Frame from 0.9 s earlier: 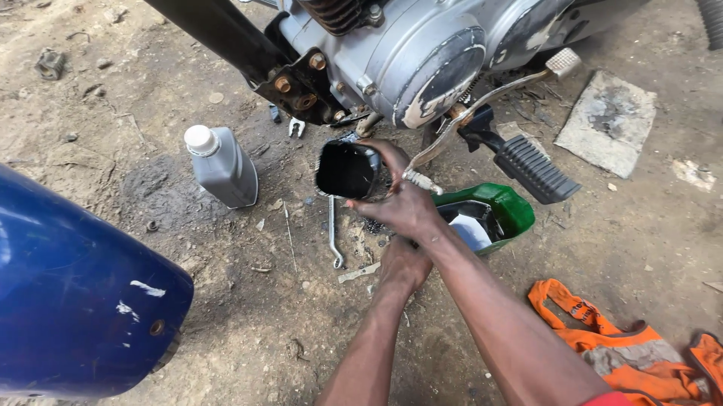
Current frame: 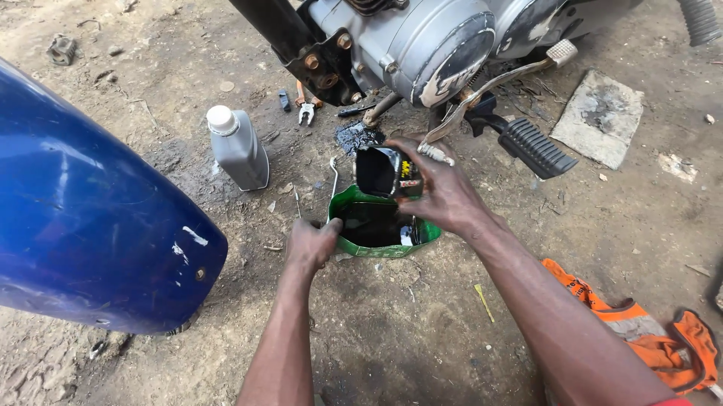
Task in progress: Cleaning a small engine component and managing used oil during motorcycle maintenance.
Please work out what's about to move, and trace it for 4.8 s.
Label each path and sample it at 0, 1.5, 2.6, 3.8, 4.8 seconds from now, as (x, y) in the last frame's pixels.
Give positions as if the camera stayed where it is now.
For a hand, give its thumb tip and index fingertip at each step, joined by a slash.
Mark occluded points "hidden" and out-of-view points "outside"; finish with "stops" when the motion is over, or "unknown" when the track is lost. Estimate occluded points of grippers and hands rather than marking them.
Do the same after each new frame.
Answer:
cut-open black oil bottle: (387, 173) (443, 183) stops
cut-open green plastic container: (382, 223) (404, 214) stops
left hand: (339, 228)/(335, 247) (366, 218)/(358, 230) stops
right hand: (399, 210)/(389, 145) (466, 201)/(441, 158) (467, 201)/(440, 160) (469, 202)/(441, 162) (477, 201)/(444, 160)

